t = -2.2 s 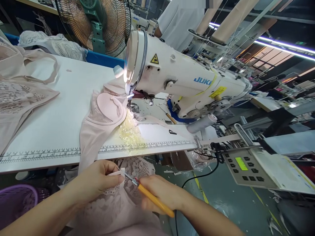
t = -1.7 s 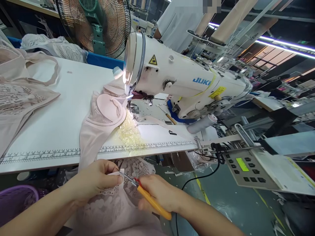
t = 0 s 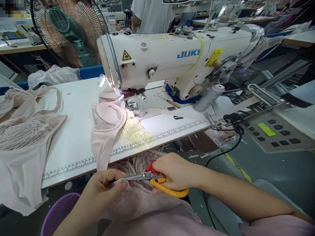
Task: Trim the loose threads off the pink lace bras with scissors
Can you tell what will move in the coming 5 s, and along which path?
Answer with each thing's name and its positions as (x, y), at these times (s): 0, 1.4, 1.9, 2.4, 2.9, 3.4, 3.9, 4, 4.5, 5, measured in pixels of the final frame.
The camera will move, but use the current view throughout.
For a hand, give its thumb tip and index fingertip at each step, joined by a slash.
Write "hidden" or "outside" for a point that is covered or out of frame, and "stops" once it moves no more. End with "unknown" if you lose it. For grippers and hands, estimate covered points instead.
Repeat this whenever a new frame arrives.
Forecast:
scissors with orange and red handles: (157, 180) (160, 176) (159, 177) (138, 181) (138, 180) (140, 180) (141, 180) (141, 179) (142, 180) (141, 182)
pink lace bra: (132, 202) (132, 199) (133, 199) (128, 200) (126, 199) (126, 200) (125, 202) (126, 203) (126, 205) (125, 207)
left hand: (130, 180)/(128, 190) (124, 178)/(126, 180) (124, 179)/(126, 181) (122, 177)/(124, 178) (116, 177)/(116, 177) (114, 180)/(118, 181) (118, 178)/(120, 183) (119, 178)/(119, 182) (124, 181)/(127, 178) (126, 182)/(126, 186)
right hand: (155, 185)/(164, 178) (155, 190)/(167, 175) (156, 190)/(168, 175) (129, 187)/(140, 182) (125, 190)/(139, 182) (126, 191)/(139, 181) (127, 201)/(139, 185) (127, 203)/(140, 185) (128, 205)/(140, 186) (128, 207)/(139, 188)

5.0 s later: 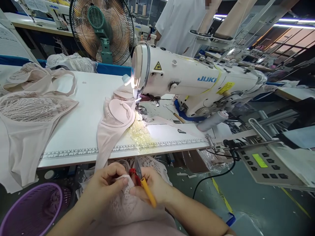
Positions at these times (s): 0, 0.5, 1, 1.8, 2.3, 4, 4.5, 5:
scissors with orange and red handles: (142, 182) (155, 182) (155, 181) (142, 196) (160, 193) (172, 177) (175, 187) (171, 183)
pink lace bra: (124, 202) (131, 202) (133, 199) (121, 199) (123, 198) (133, 194) (100, 224) (150, 197)
left hand: (129, 178)/(127, 182) (129, 180)/(125, 187) (128, 177)/(122, 183) (113, 169)/(108, 173) (107, 167)/(105, 168) unknown
right hand: (128, 202)/(138, 187) (150, 198)/(160, 183) (151, 193)/(163, 182) (150, 204)/(147, 198) (163, 198)/(165, 196) (164, 184)/(165, 174) (161, 194)/(162, 185) (162, 189)/(162, 180)

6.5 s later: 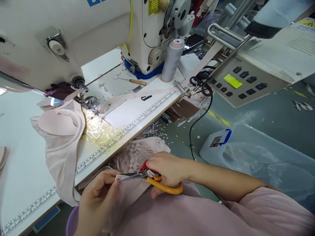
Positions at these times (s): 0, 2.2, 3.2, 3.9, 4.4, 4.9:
scissors with orange and red handles: (152, 178) (141, 189) (160, 181) (112, 234) outside outside
pink lace bra: (125, 193) (93, 221) (119, 208) outside outside outside
left hand: (117, 179)/(117, 186) (124, 193)/(128, 195) unknown
right hand: (152, 199)/(155, 175) (131, 192)/(140, 188) (153, 183)/(159, 181) (114, 232)/(108, 234) (119, 235)/outside (129, 232)/outside

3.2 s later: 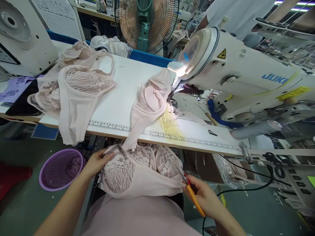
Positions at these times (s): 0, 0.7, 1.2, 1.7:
scissors with orange and red handles: (191, 192) (146, 185) (141, 195) (147, 204)
pink lace bra: (134, 177) (121, 178) (118, 178) (121, 183)
right hand: (183, 187)/(186, 191) (146, 186)/(144, 182) (147, 192)/(146, 194) (154, 197)/(152, 202)

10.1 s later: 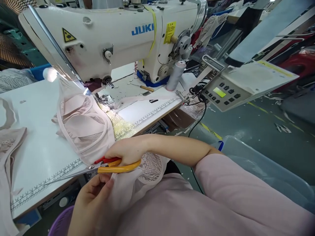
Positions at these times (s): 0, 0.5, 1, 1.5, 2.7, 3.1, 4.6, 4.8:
scissors with orange and red handles: (101, 168) (97, 176) (140, 182) (139, 186) (141, 169) (162, 148) (145, 168) (135, 166)
pink lace bra: (133, 184) (134, 186) (118, 200) (119, 204) (119, 187) (131, 188) (126, 210) (135, 202)
left hand: (112, 178)/(109, 188) (110, 178)/(111, 184) (98, 185)/(103, 185) (100, 186)/(103, 200) unknown
right hand: (117, 170)/(118, 163) (113, 175)/(114, 167) (143, 197)/(149, 184) (136, 199)/(141, 189) (132, 174)/(142, 165) (149, 148)/(157, 149) (135, 193)/(143, 174) (122, 186)/(127, 174)

